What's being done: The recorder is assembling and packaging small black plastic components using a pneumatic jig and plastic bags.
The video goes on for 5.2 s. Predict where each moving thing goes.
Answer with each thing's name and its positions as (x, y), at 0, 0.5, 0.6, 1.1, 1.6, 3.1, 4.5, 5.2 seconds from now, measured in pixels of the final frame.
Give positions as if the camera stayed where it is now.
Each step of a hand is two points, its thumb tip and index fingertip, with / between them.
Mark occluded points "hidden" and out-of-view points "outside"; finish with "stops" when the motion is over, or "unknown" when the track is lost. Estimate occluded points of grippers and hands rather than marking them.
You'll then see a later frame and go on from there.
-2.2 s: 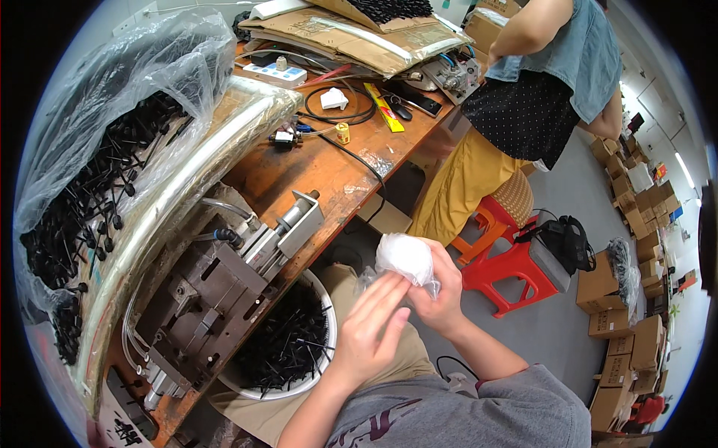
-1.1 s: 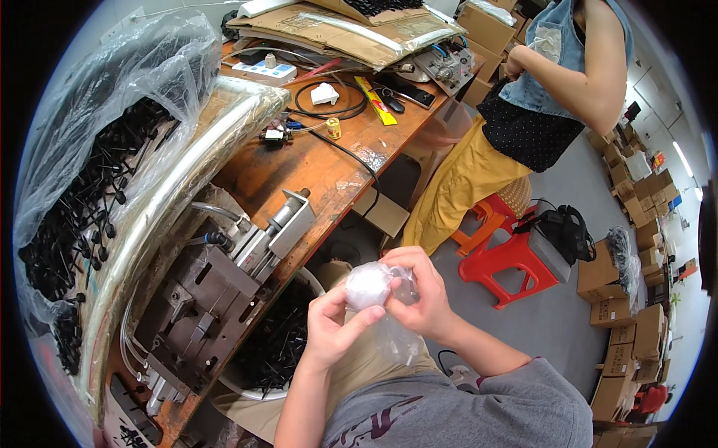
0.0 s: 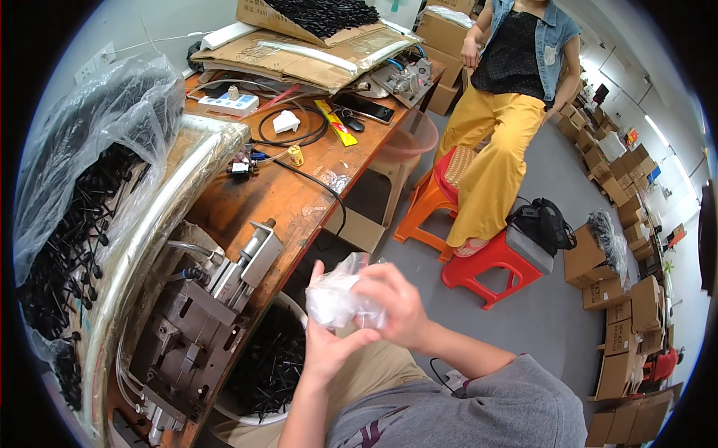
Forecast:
clear plastic zip bag: (341, 300) (334, 314) (338, 309) (350, 267) (368, 322) (385, 321) stops
left hand: (381, 335)/(322, 265) (342, 323)/(316, 267) (339, 321)/(319, 279) (357, 316)/(355, 314) (351, 342)/(339, 337) (376, 349)/(363, 341) (384, 355)/(363, 349) (386, 356)/(367, 351)
right hand: (356, 312)/(357, 288) (365, 336)/(360, 308) (370, 322)/(368, 300) (404, 282)/(388, 246) (382, 312)/(377, 303) (385, 307)/(388, 301) (382, 303)/(382, 298) (384, 307)/(380, 300)

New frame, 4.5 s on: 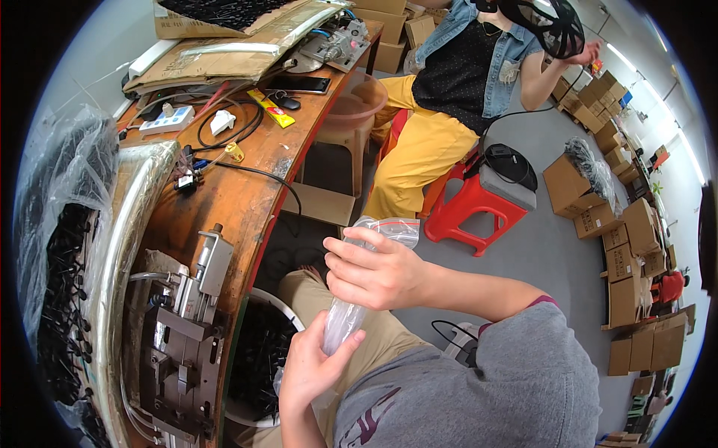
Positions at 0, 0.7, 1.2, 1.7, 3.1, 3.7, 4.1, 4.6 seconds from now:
clear plastic zip bag: (352, 300) (352, 304) (350, 304) (347, 308) (300, 310) (311, 304) (341, 296) (345, 297)
left hand: (361, 334)/(341, 332) (363, 336)/(345, 333) (361, 339)/(342, 332) (358, 346)/(350, 344) (321, 321)/(293, 271) (328, 320)/(342, 297) (372, 335)/(360, 336) (350, 323)/(339, 329)
right hand: (344, 281)/(342, 277) (348, 285)/(341, 279) (346, 288)/(340, 283) (339, 288)/(336, 286) (327, 293)/(303, 254) (332, 293)/(305, 245) (340, 280)/(329, 273) (341, 278)/(332, 271)

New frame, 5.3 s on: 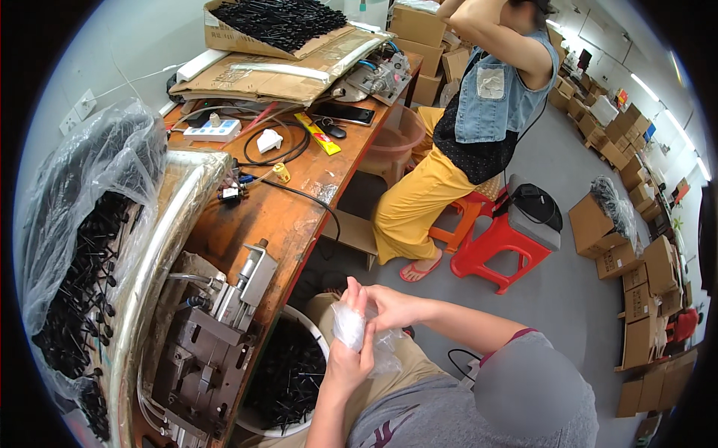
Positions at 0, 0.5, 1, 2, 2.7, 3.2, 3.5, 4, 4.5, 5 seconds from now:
clear plastic zip bag: (359, 334) (349, 310) (357, 319) (354, 306) (349, 324) (359, 312) (361, 341) (349, 344) (349, 341) (361, 304)
left hand: (369, 327)/(366, 294) (366, 317)/(342, 272) (357, 353)/(350, 279) (373, 315)/(368, 305) (368, 339)/(370, 329) (370, 361)/(363, 346) (354, 359)/(332, 329) (347, 359)/(350, 344) (346, 328)/(339, 308) (366, 340)/(357, 321)
right hand: (363, 335)/(340, 313) (364, 316)/(349, 270) (359, 343)/(355, 308) (361, 316)/(359, 292) (353, 332)/(351, 309) (373, 318)/(359, 298) (368, 341)/(358, 324) (351, 350)/(335, 306) (346, 338)/(334, 304) (359, 327)/(345, 286)

